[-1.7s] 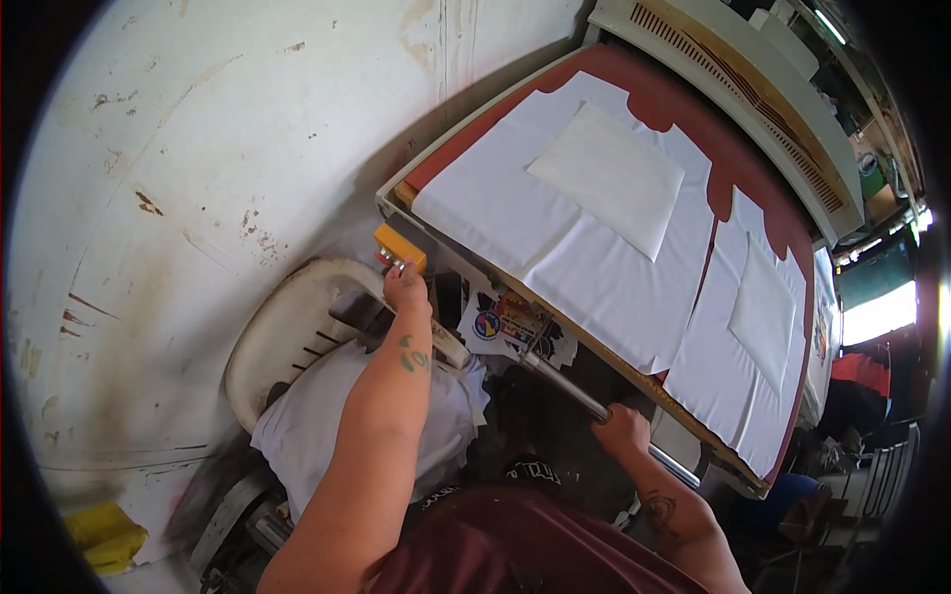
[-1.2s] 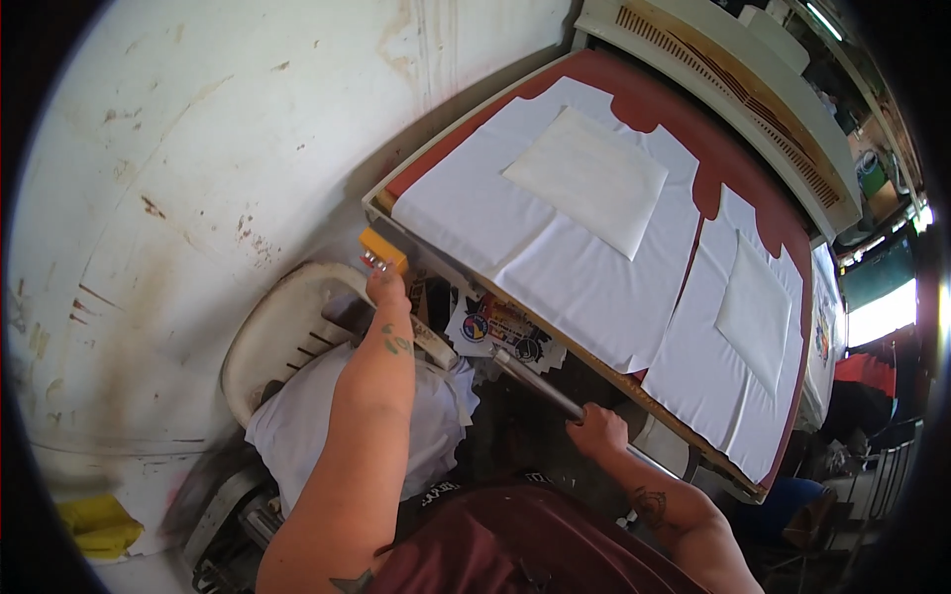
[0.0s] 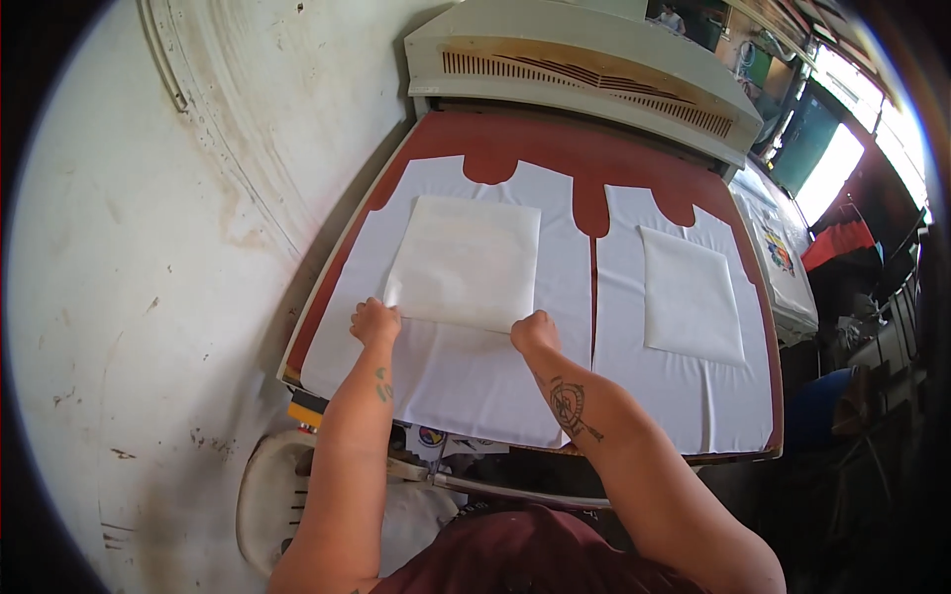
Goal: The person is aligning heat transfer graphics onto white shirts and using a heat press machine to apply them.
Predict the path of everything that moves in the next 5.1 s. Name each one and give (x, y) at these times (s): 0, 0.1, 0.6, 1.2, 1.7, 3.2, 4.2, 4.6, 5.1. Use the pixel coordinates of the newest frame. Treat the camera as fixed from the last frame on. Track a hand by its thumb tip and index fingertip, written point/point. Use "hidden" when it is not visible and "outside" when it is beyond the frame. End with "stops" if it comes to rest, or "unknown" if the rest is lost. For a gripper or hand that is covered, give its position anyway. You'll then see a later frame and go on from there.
white transfer paper sheet: (468, 261) (443, 264) (615, 279) (698, 298) (721, 320) (685, 466) hidden hidden hidden
white transfer paper sheet: (691, 294) (691, 294) (691, 294) (686, 300) (710, 322) (673, 467) hidden hidden hidden
white shirt panel with printed graphic: (461, 297) (461, 297) (461, 297) (461, 297) (461, 297) (461, 297) (447, 283) (469, 283) (461, 283)
left hand: (390, 305)/(374, 306) (377, 307)/(368, 308) (552, 335)/(529, 323) (631, 330)/(615, 316) (684, 361)/(688, 356) (551, 399)/(544, 385) (313, 389)/(301, 379) (313, 364)/(303, 363) (304, 369)/(298, 368)
right hand: (525, 324)/(531, 320) (505, 327)/(513, 329) (663, 307)/(665, 304) (725, 350)/(723, 357) (758, 369)/(753, 366) (672, 463)/(670, 465) (686, 459)/(687, 454) (570, 420)/(585, 423) (570, 421)/(576, 426)

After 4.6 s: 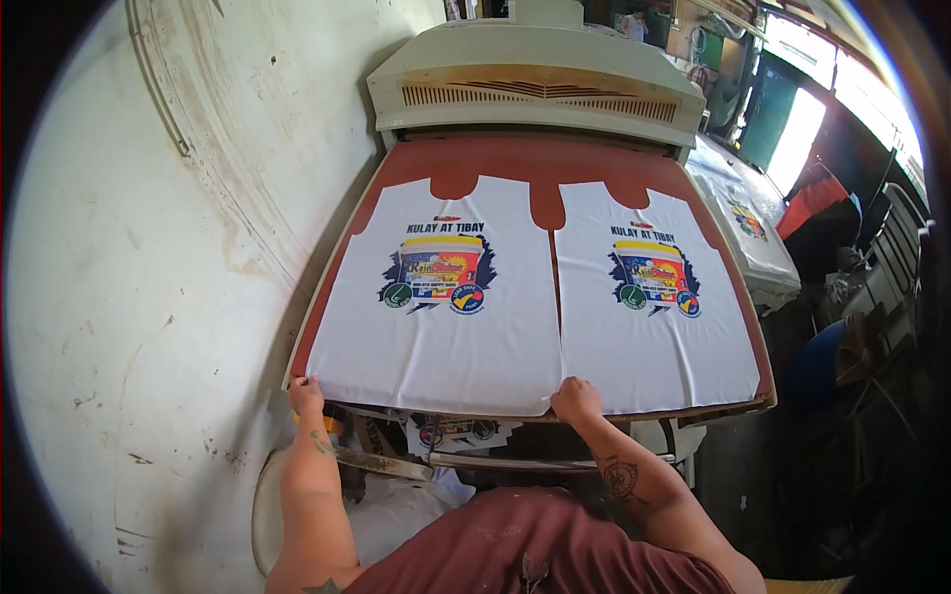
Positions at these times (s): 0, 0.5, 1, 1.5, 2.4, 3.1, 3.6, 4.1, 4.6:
white shirt panel with printed graphic: (443, 290) (435, 290) (451, 317) (699, 247) (693, 243) (659, 292) (656, 301) (715, 310) (862, 363)
white shirt panel with printed graphic: (654, 297) (654, 297) (654, 297) (654, 297) (654, 297) (654, 297) (646, 307) (696, 314) (826, 383)
left hand: (312, 379)/(302, 380) (304, 384)/(299, 384) (188, 322)/(187, 305) (377, 35)/(394, 29) (553, 278)/(552, 275) (534, 398)/(529, 391) (531, 389)/(522, 394) (580, 336)/(577, 335) (818, 303)/(819, 299)
right hand: (548, 394)/(564, 396) (547, 393)/(554, 398) (711, 331)/(712, 315) (891, 194)/(883, 172) (782, 306)/(780, 306) (744, 379)/(747, 373) (739, 383)/(743, 386) (785, 357)/(787, 359) (897, 394)/(897, 388)

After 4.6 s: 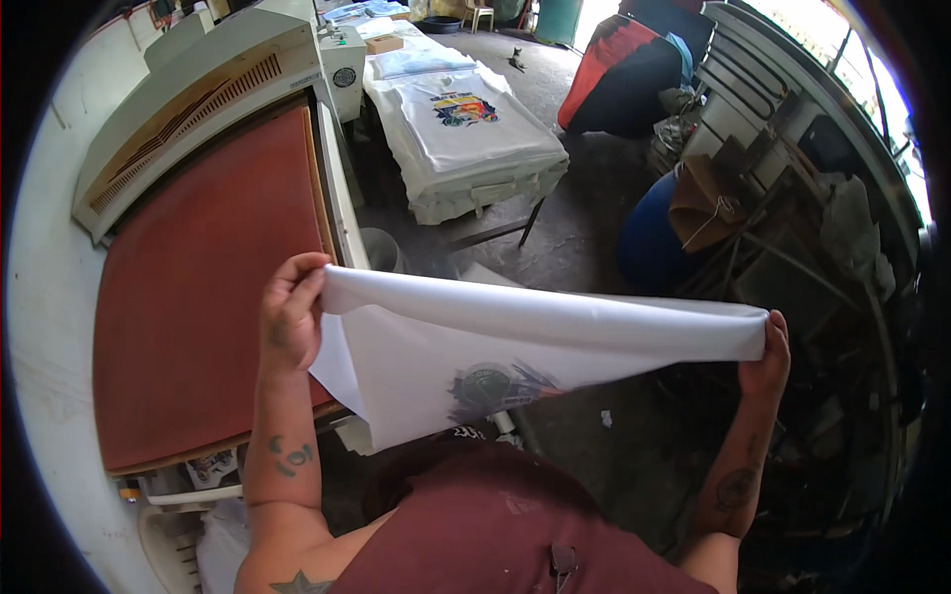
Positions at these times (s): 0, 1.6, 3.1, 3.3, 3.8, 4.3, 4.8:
white shirt panel with printed graphic: (490, 364) (479, 12) (452, 116) stops
white shirt panel with printed graphic: (490, 368) (494, 8) hidden hidden hidden hidden hidden
left hand: (315, 269)/(322, 257) outside (579, 373)/(571, 384) (588, 413)/(582, 421) (604, 539)/(603, 537) outside outside
right hand: (774, 325)/(774, 311) outside (487, 277)/(491, 277) (471, 349)/(472, 351) (445, 437)/(440, 431) outside (308, 574)/(310, 567)

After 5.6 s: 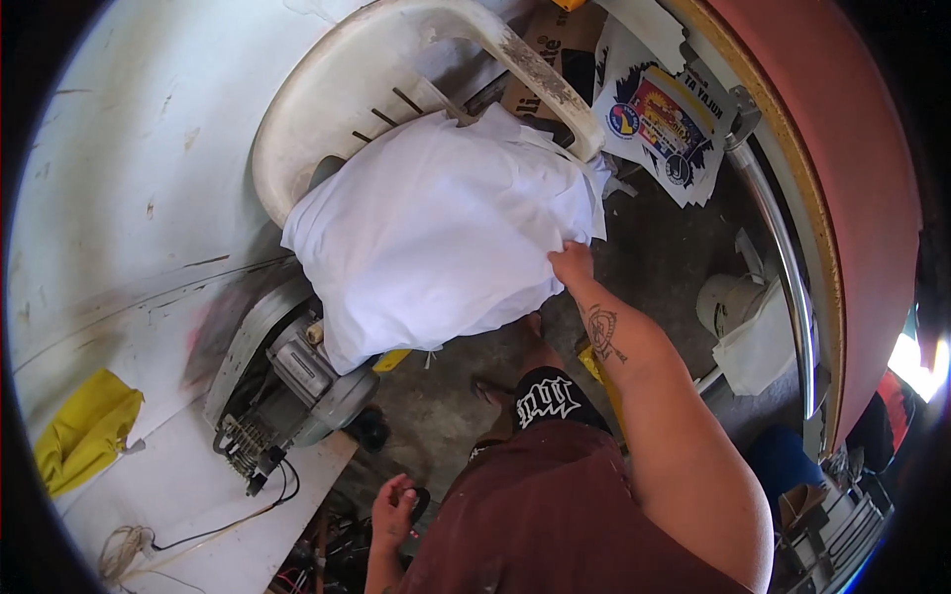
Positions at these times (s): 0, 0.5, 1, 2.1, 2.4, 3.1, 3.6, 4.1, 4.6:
blank white shirt panel: (446, 230) (421, 237) (493, 176) hidden (841, 50) hidden hidden hidden hidden
blank white shirt panel: (449, 235) (404, 277) hidden hidden hidden hidden hidden hidden hidden
left hand: (407, 492)/(400, 479) (411, 435)/(398, 415) (204, 386)/(190, 353) (801, 182)/(784, 149) (813, 55)/(832, 80) unknown
right hand: (553, 251)/(564, 245) (457, 303)/(465, 303) unknown

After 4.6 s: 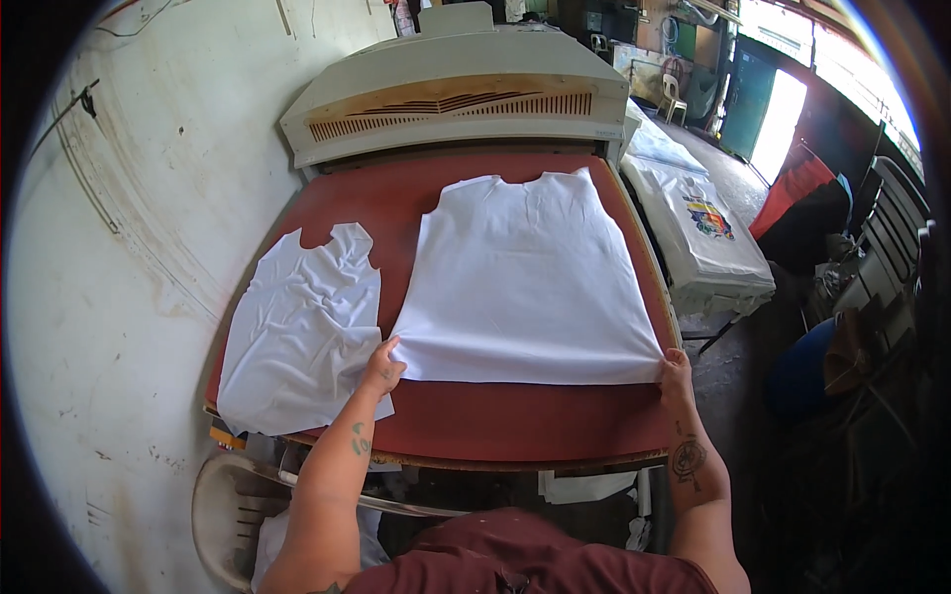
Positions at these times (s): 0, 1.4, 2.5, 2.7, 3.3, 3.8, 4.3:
blank white shirt panel: (523, 279) (364, 337) stops
blank white shirt panel: (305, 327) (286, 350) (235, 336) (288, 300) (298, 243) (329, 296) (333, 321)
left hand: (401, 365)/(396, 336) (247, 424)/(241, 420) (142, 317)/(145, 304) (173, 244)/(176, 233) (193, 301)/(194, 286) (232, 365)/(234, 348) (231, 398)/(233, 380)
right hand: (665, 356)/(664, 353) (416, 370)/(427, 362) (339, 280)/(349, 277) (350, 201)/(370, 193) (399, 286)/(407, 262) (421, 380)/(430, 358) (426, 424)/(428, 407)

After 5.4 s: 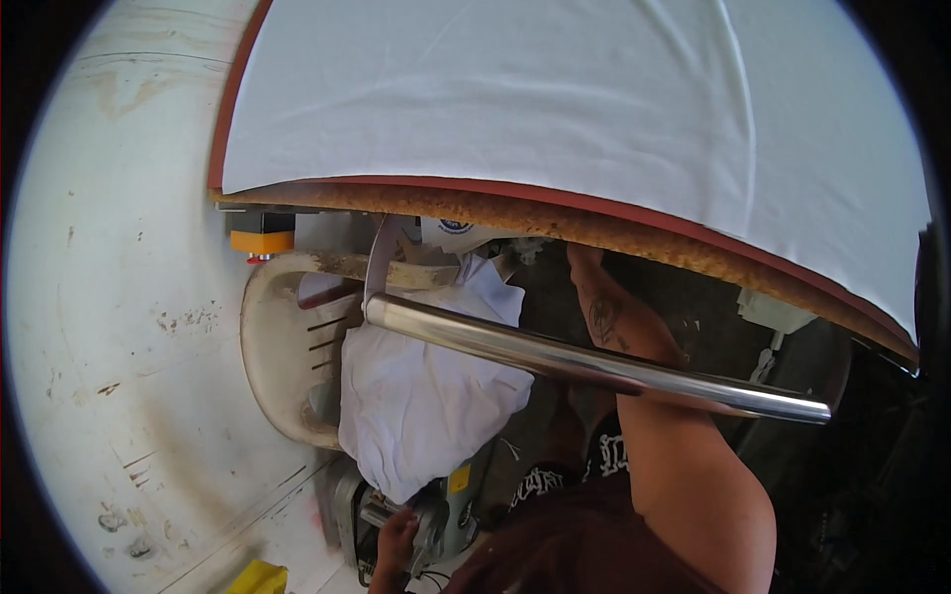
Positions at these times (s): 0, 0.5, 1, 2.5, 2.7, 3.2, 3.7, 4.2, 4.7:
transfer paper with faint graphic: (475, 232) (552, 284) (819, 147) (853, 69) hidden hidden hidden hidden hidden
transfer paper with faint graphic: (475, 235) (551, 268) (700, 123) (591, 53) (591, 53) (591, 53) (613, 65) (584, 76) outside
left hand: (416, 524)/(411, 514) (509, 404)/(496, 374) (173, 196)/(194, 135) (744, 117)/(724, 126) (793, 90)/(783, 101) (764, 52)/(742, 52) (707, 180)/(675, 118) (522, 213)/(491, 205) (306, 51)/(303, 58)
right hand: (556, 241)/(563, 241) (556, 346)/(554, 339) (639, 444)/(615, 395) unknown

